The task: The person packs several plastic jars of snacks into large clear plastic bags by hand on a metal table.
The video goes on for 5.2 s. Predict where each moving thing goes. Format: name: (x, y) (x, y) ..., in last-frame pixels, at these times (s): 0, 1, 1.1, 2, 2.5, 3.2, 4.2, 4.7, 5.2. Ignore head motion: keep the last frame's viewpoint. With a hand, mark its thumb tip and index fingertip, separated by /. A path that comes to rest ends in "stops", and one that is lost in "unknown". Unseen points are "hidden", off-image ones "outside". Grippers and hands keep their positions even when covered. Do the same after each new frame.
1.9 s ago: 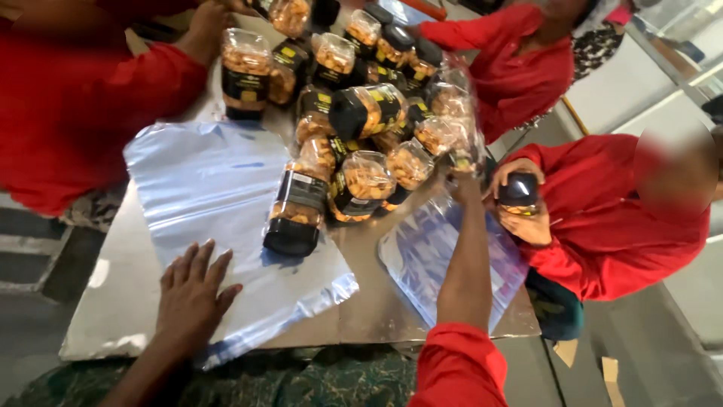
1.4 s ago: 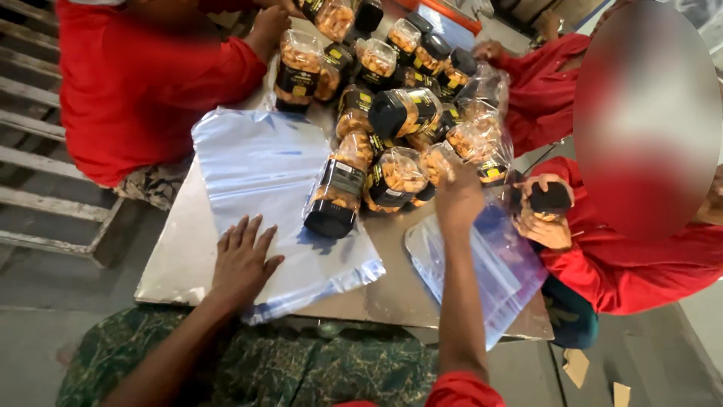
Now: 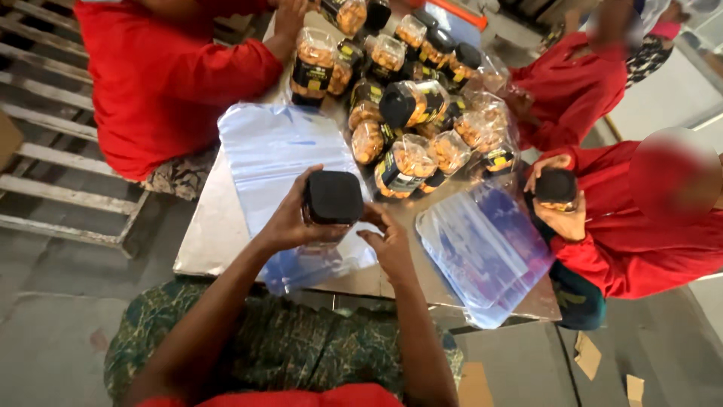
black-lidded snack jar: (331, 209) (330, 212) (331, 209) (355, 198) (365, 198) (366, 198) (372, 271) (363, 254) (369, 234)
left hand: (336, 236)/(319, 167) (329, 241)/(321, 173) (326, 241)/(319, 172) (312, 267)/(306, 257) (312, 258)/(305, 253) (316, 251)/(321, 243) (299, 246)/(314, 206) (301, 248)/(317, 206) (301, 243)/(322, 211)
right hand: (363, 233)/(364, 204) (372, 219)/(369, 210) (375, 224)/(374, 206) (340, 232)/(366, 198) (349, 228)/(375, 197) (350, 224)/(378, 195) (363, 286)/(388, 241) (361, 263)/(379, 231) (365, 231)/(387, 206)

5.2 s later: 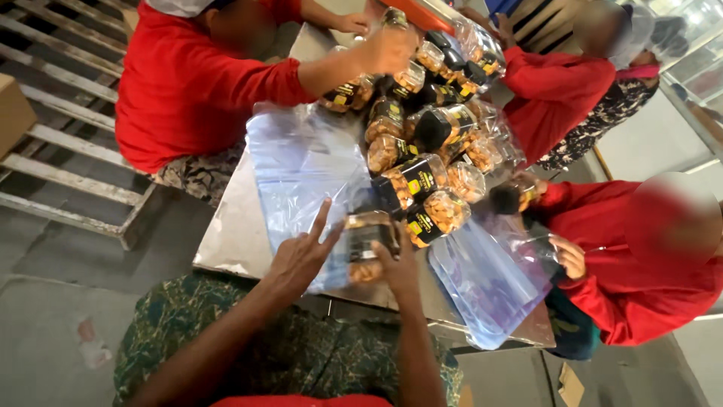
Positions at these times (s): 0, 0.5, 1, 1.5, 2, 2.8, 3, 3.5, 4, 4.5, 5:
black-lidded snack jar: (372, 246) (384, 272) (360, 273) (357, 271) (351, 246) (324, 205) (312, 190) (299, 160) (304, 146) (309, 134) (309, 134)
large clear plastic bag: (307, 192) (306, 193) (309, 200) (313, 200) (311, 197) (311, 198) (311, 194) (314, 197) (315, 200) (317, 196) (324, 192)
left hand: (311, 250)/(335, 220) (312, 259)/(319, 254) (299, 258)/(328, 216) (310, 252)/(331, 207) (324, 259)/(351, 226) (338, 275)/(364, 246) (339, 277)/(363, 253) (343, 284)/(365, 256) (345, 290)/(363, 263) (345, 293)/(366, 258) (341, 283)/(363, 255)
right hand: (373, 244)/(395, 221) (408, 281)/(404, 242) (372, 271)/(381, 241) (368, 268)/(373, 237) (377, 241)/(370, 230) (334, 225)/(330, 204) (328, 212)/(333, 191) (310, 165)/(323, 161) (317, 171)/(340, 160) (286, 186)/(325, 157) (284, 183)/(313, 150)

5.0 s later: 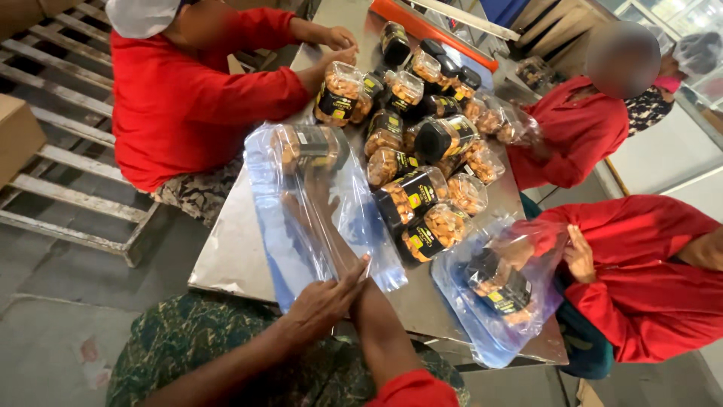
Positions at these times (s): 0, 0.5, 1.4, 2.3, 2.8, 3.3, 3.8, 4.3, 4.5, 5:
black-lidded snack jar: (434, 232) (434, 232) (436, 244) (369, 241) (369, 243) (365, 249) (371, 245) (415, 259) (418, 267) (400, 330)
left hand: (342, 299)/(363, 270) (332, 295)/(354, 266) (375, 308)/(385, 268) (369, 274)/(351, 211) (358, 262)/(353, 210) (362, 278)/(353, 213) (349, 281)/(342, 212) (335, 282)/(342, 259) (335, 279)/(337, 273) (342, 273)/(343, 260)
right hand: (282, 198)/(311, 164) (344, 253)/(358, 226) (485, 250)/(466, 237) (381, 267)/(399, 233) (336, 295)/(328, 273) (371, 276)/(404, 238) (350, 279)/(377, 242) (404, 267)/(447, 247) (419, 275)/(446, 257) (427, 333)/(408, 298)

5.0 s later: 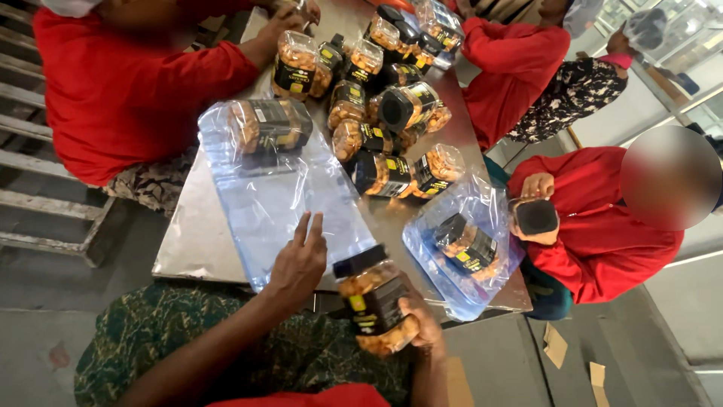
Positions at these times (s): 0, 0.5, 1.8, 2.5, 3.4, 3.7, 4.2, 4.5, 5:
black-lidded snack jar: (376, 301) (360, 271) (336, 256) (323, 225) (278, 163) stops
black-lidded snack jar: hidden hidden (357, 186) (357, 186) (357, 186) (357, 186) (357, 186) (361, 183) (408, 219)
left hand: (316, 251)/(315, 239) (298, 256)/(304, 226) (311, 261)/(321, 225) (305, 271)/(337, 249) (309, 277)/(330, 242) (308, 276)/(325, 246) (309, 280)/(314, 240) (302, 281)/(310, 254) (305, 269)/(303, 236)
right hand: (402, 300)/(383, 270) (372, 276)/(376, 252) (349, 251)/(347, 231) (348, 227)/(337, 226) (280, 175)/(309, 160) (303, 212)/(316, 190) (377, 201)/(384, 188) (348, 192)/(371, 155) (388, 242)/(433, 217)

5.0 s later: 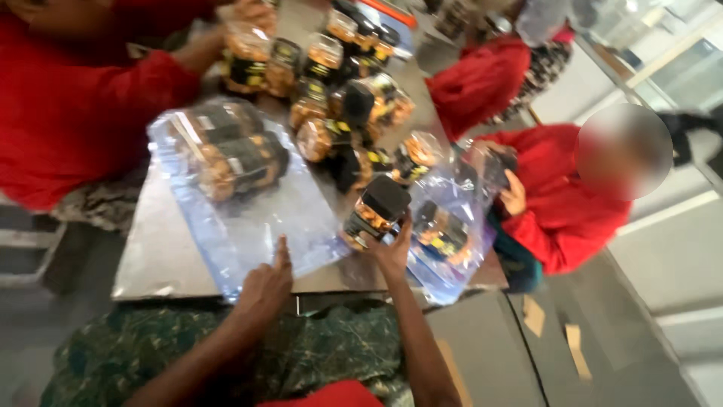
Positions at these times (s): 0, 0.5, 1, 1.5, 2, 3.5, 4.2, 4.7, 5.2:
black-lidded snack jar: (376, 211) (382, 216) (373, 225) (352, 304) (315, 260) (271, 196) stops
black-lidded snack jar: (361, 167) (361, 167) (361, 167) (361, 167) (361, 167) (361, 167) (361, 167) (371, 162) (371, 180)
left hand: (280, 273)/(274, 240) (272, 273)/(278, 247) (269, 275)/(278, 248) (274, 275)/(295, 233) (282, 272)/(301, 234) (287, 276)/(301, 247) (277, 280)/(287, 252) (272, 286)/(285, 251) (268, 286)/(279, 251)
right hand: (361, 237)/(403, 206) (358, 241)/(402, 212) (353, 242)/(399, 213) (373, 288)/(357, 274) (330, 249)/(325, 232) (308, 220)/(314, 204) (372, 204)/(397, 182) (342, 176)/(363, 150) (348, 178)/(356, 170)

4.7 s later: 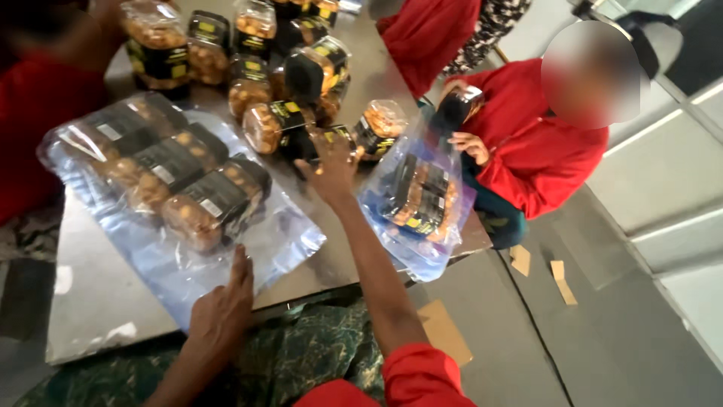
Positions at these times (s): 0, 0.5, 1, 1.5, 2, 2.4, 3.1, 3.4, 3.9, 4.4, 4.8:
black-lidded snack jar: (122, 130) (122, 130) (122, 130) (122, 130) (120, 146) (127, 141) (381, 189) (421, 151) hidden hidden hidden
black-lidded snack jar: (169, 167) (169, 167) (169, 167) (169, 167) (170, 183) (177, 179) (413, 210) (442, 168) hidden hidden hidden
black-lidded snack jar: (217, 203) (217, 203) (217, 203) (217, 203) (214, 218) (228, 206) (479, 233) (467, 194) hidden hidden hidden
black-lidded snack jar: (322, 147) (328, 166) (335, 172) stops
black-lidded snack jar: (275, 125) (275, 125) (274, 123) (287, 139) stops
large clear plastic bag: (190, 203) (180, 204) (183, 201) (175, 205) (167, 198) (170, 190) (428, 276) (472, 217) (410, 168) (367, 112) (367, 112)
left hand: (238, 301)/(246, 260) (233, 302)/(240, 262) (234, 298)/(242, 264) (235, 283)/(251, 270) (242, 289)/(250, 288) (227, 279)/(218, 269) (239, 272)/(227, 244) (237, 271)/(226, 243) (237, 271)/(226, 243) (237, 271)/(224, 244) (242, 272)/(231, 245)
right hand: (297, 164)/(316, 132) (305, 165)/(313, 154) (257, 149)/(260, 112) (282, 251)/(239, 193) (212, 233)/(201, 207) (222, 230)/(243, 176) (451, 251)/(504, 222) (438, 188)/(470, 162) (423, 205)/(446, 185) (393, 191)/(396, 181) (308, 197)/(318, 162)

